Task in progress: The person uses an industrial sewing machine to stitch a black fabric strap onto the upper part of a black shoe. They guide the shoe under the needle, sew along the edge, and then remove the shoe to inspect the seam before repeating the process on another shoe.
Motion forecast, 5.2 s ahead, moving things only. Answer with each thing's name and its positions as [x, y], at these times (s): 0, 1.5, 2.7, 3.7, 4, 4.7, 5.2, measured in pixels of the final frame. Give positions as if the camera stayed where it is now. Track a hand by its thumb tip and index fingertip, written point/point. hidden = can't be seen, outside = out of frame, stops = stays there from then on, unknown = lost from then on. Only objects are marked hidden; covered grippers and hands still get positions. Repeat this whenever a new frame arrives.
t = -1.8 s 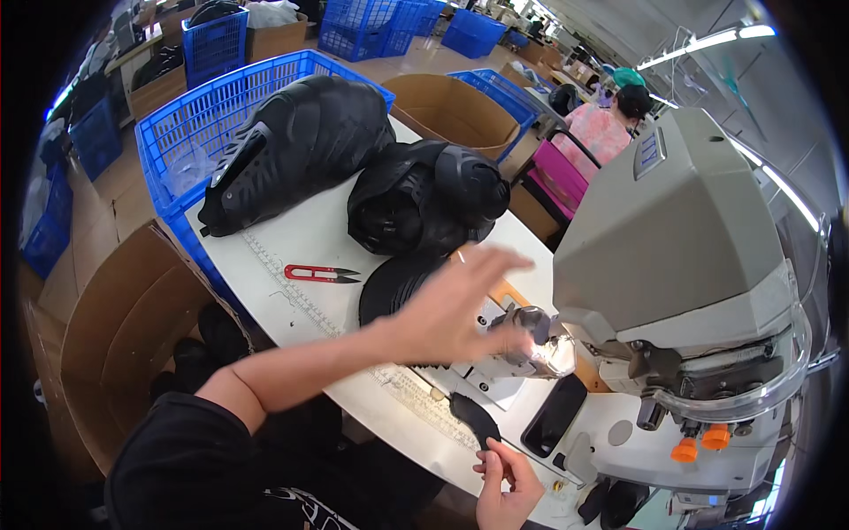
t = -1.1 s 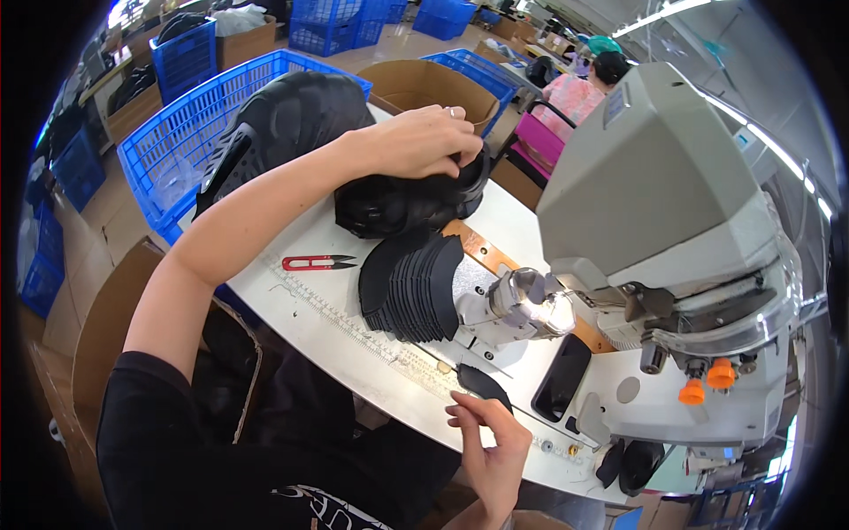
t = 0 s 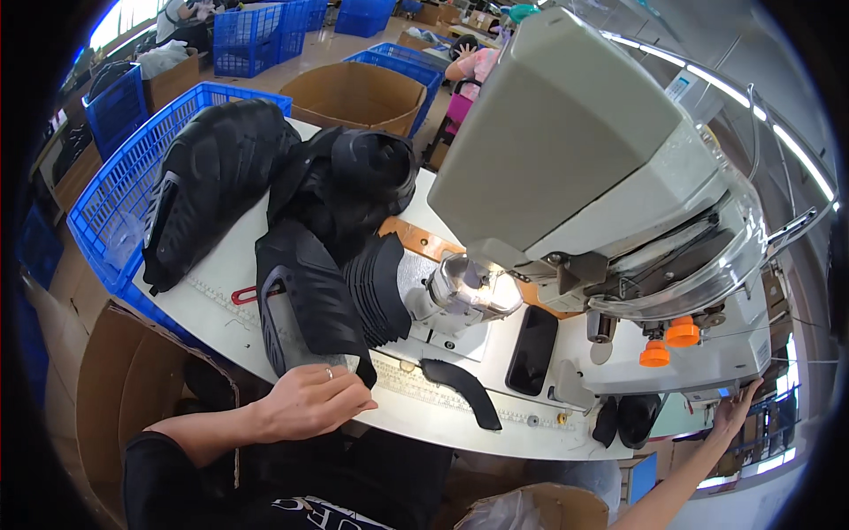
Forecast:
black shoe upper: [308, 302] [468, 342] [471, 343] [463, 353] stops
black curved fabric strap: hidden [377, 263] [344, 392] [369, 384] stops
left hand: [372, 407]/[357, 400] [352, 264]/[351, 261] [435, 340]/[464, 310] [444, 331]/[485, 298] [447, 330]/[485, 295] [441, 324]/[446, 301] [439, 324]/[444, 305]
right hand: [758, 383]/[745, 371] [470, 382]/[494, 324] [490, 348]/[484, 322] [490, 347]/[487, 321] [493, 345]/[488, 318] stops

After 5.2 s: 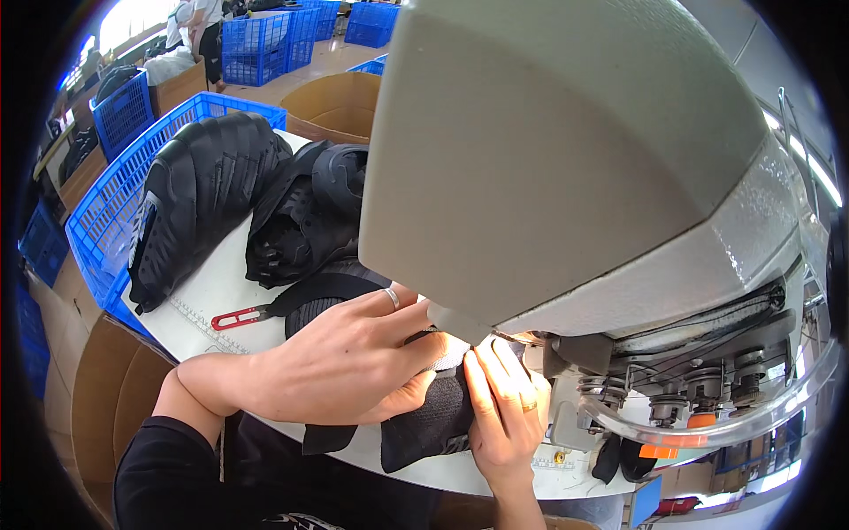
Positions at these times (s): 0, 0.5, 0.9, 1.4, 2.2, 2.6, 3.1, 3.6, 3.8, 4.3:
black shoe upper: [432, 416] [437, 413] [439, 413] [474, 389] [458, 379] [450, 396] [444, 405] [445, 399] stops
black curved fabric strap: [330, 436] [334, 437] [337, 435] [340, 431] [334, 440] [332, 440] [337, 438] [378, 407] [386, 368] [396, 400]
left hand: [410, 373]/[415, 353] [413, 374]/[421, 351] [413, 370]/[421, 350] [410, 373]/[423, 346] [410, 375]/[453, 341] [410, 378]/[454, 343] [414, 376]/[429, 350] [373, 350]/[430, 360] [381, 337]/[426, 334] [385, 346]/[419, 341]
right hand: [476, 386]/[473, 358] [481, 384]/[474, 358] [484, 382]/[476, 356] [760, 434]/[757, 423] [479, 411]/[486, 369] [486, 403]/[479, 359] [498, 399]/[482, 357] [482, 385]/[477, 360] [477, 386]/[477, 358] [474, 388]/[472, 357]

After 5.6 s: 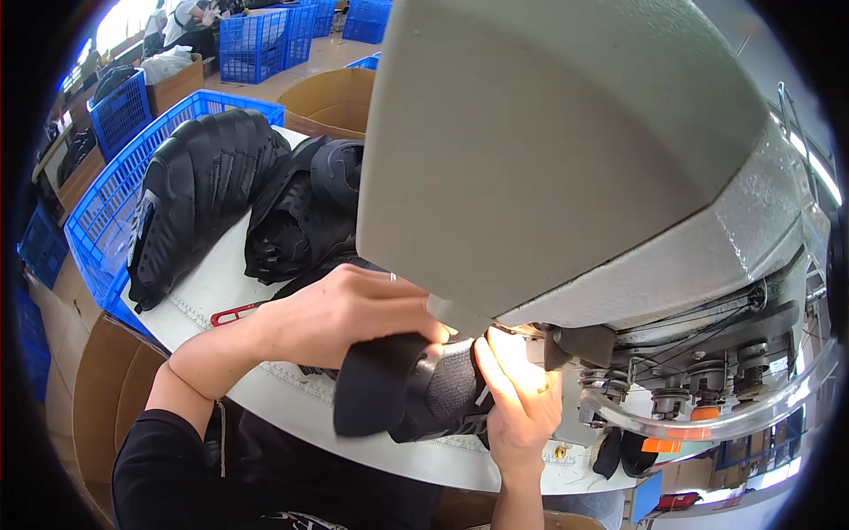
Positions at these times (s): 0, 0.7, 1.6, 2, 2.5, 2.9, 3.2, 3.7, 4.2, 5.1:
black shoe upper: [448, 390] [445, 393] [466, 384] [477, 380] [491, 379] [470, 395] [494, 351] [497, 351] [497, 348] [500, 342]
black curved fabric strap: [374, 382] [372, 395] [405, 414] [425, 423] [458, 423] [489, 367] [479, 413] [471, 420] [487, 416] [496, 382]
left hand: [398, 354]/[418, 331] [398, 357]/[425, 340] [406, 358]/[427, 344] [425, 360]/[429, 353] [424, 363]/[444, 350] [431, 354]/[449, 327] [426, 359]/[441, 347] [430, 359]/[442, 352] [429, 366]/[439, 359] [431, 349]/[440, 341]
right hand: [490, 376]/[482, 348] [490, 376]/[484, 348] [520, 369]/[500, 345] [523, 349]/[509, 335] [484, 397]/[505, 357] [474, 408]/[464, 389] [470, 408]/[480, 388] [476, 404]/[484, 384] [479, 404]/[490, 388] [507, 394]/[503, 382]

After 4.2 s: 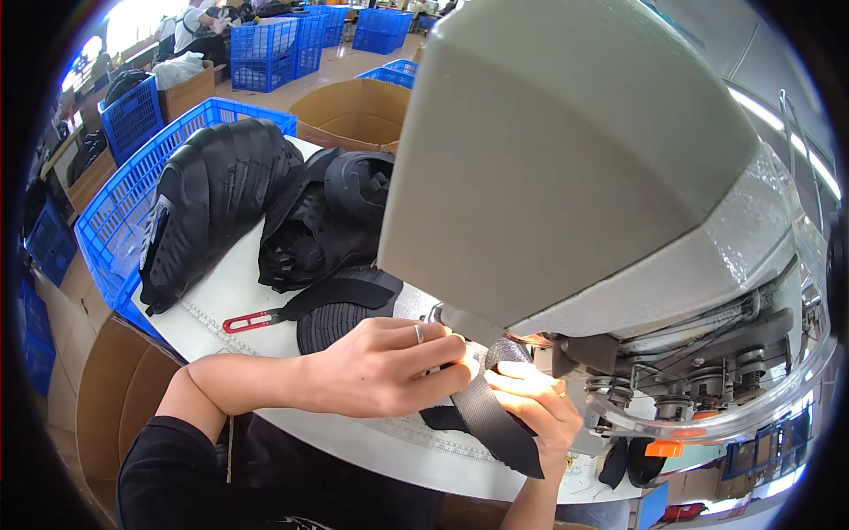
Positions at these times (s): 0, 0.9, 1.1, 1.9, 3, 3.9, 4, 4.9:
black curved fabric strap: [496, 424] [506, 391] [500, 415] [499, 408] [500, 403] [491, 403] [487, 404] [485, 400]
left hand: [441, 375]/[450, 368] [443, 359]/[452, 351] [442, 364]/[453, 358] [439, 363]/[456, 354] [447, 372]/[457, 359] [444, 373]/[459, 361] [442, 375]/[456, 364] [443, 373]/[451, 363]
right hand: [488, 412]/[499, 398] [516, 404]/[512, 392] [503, 409]/[511, 390] [501, 407]/[509, 389] [504, 414]/[511, 388] [493, 405]/[499, 380] [491, 408]/[494, 388] [477, 398]/[481, 388]

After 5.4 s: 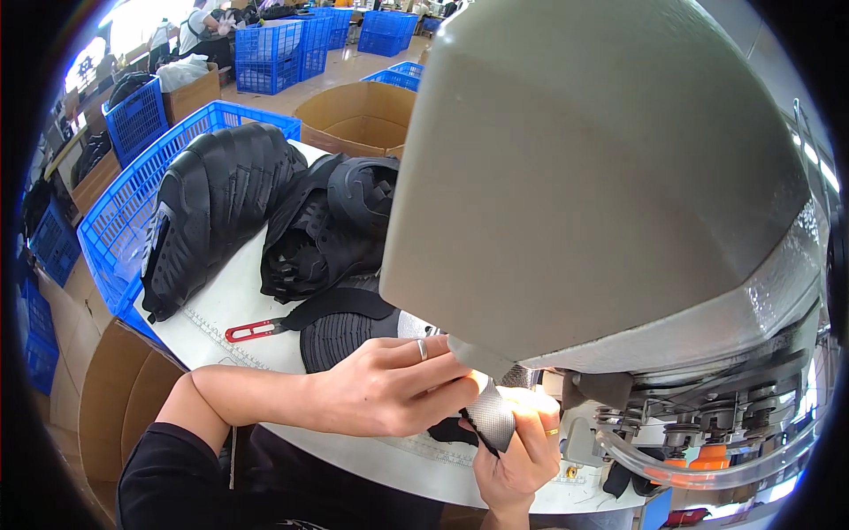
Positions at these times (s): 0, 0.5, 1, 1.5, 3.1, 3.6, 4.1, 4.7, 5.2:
black shoe upper: [520, 379] [520, 377] [519, 376] [522, 380] [524, 381] [527, 386] [528, 388] [532, 396] [531, 396]
black curved fabric strap: [491, 415] [490, 410] [488, 405] [485, 408] [486, 396] [488, 393] [484, 393] stops
left hand: [448, 391]/[459, 381] [446, 388]/[460, 378] [448, 385]/[467, 371] [447, 390]/[460, 377] [449, 387]/[459, 378] [448, 386]/[459, 377] [448, 383]/[460, 375] [439, 395]/[459, 379] [425, 390]/[452, 374]
right hand: [472, 421]/[480, 410] [478, 425]/[486, 415] [471, 423]/[480, 412] [475, 425]/[479, 415] [489, 428]/[489, 421] [473, 418]/[477, 420] [463, 416]/[469, 414] [475, 415]/[472, 410] [461, 415]/[461, 403]

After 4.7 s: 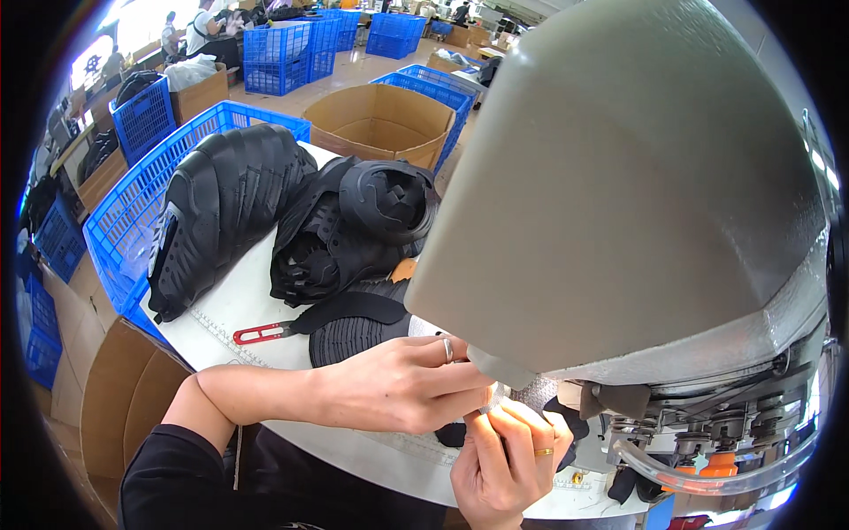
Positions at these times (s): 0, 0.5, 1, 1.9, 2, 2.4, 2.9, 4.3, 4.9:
black shoe upper: [544, 403] [542, 403] [532, 398] [539, 400] [541, 400] [536, 392] [523, 391] [530, 399] [525, 401]
black curved fabric strap: [494, 395] [495, 393] [478, 396] [472, 403] [473, 402] [474, 397] [488, 398] hidden hidden
left hand: [450, 401]/[471, 386] [437, 396]/[465, 381] [459, 384]/[475, 366] [437, 382]/[472, 366] [439, 381]/[473, 366] [443, 364]/[472, 354] [450, 372]/[473, 353] [441, 343]/[443, 338] [435, 341]/[446, 330]
right hand: [486, 422]/[484, 416] [473, 421]/[473, 410] [461, 422]/[483, 403] [480, 422]/[479, 402] [482, 423]/[481, 401] [485, 409]/[482, 395] [504, 410]/[492, 386] [520, 386]/[520, 385] [523, 384]/[527, 381]

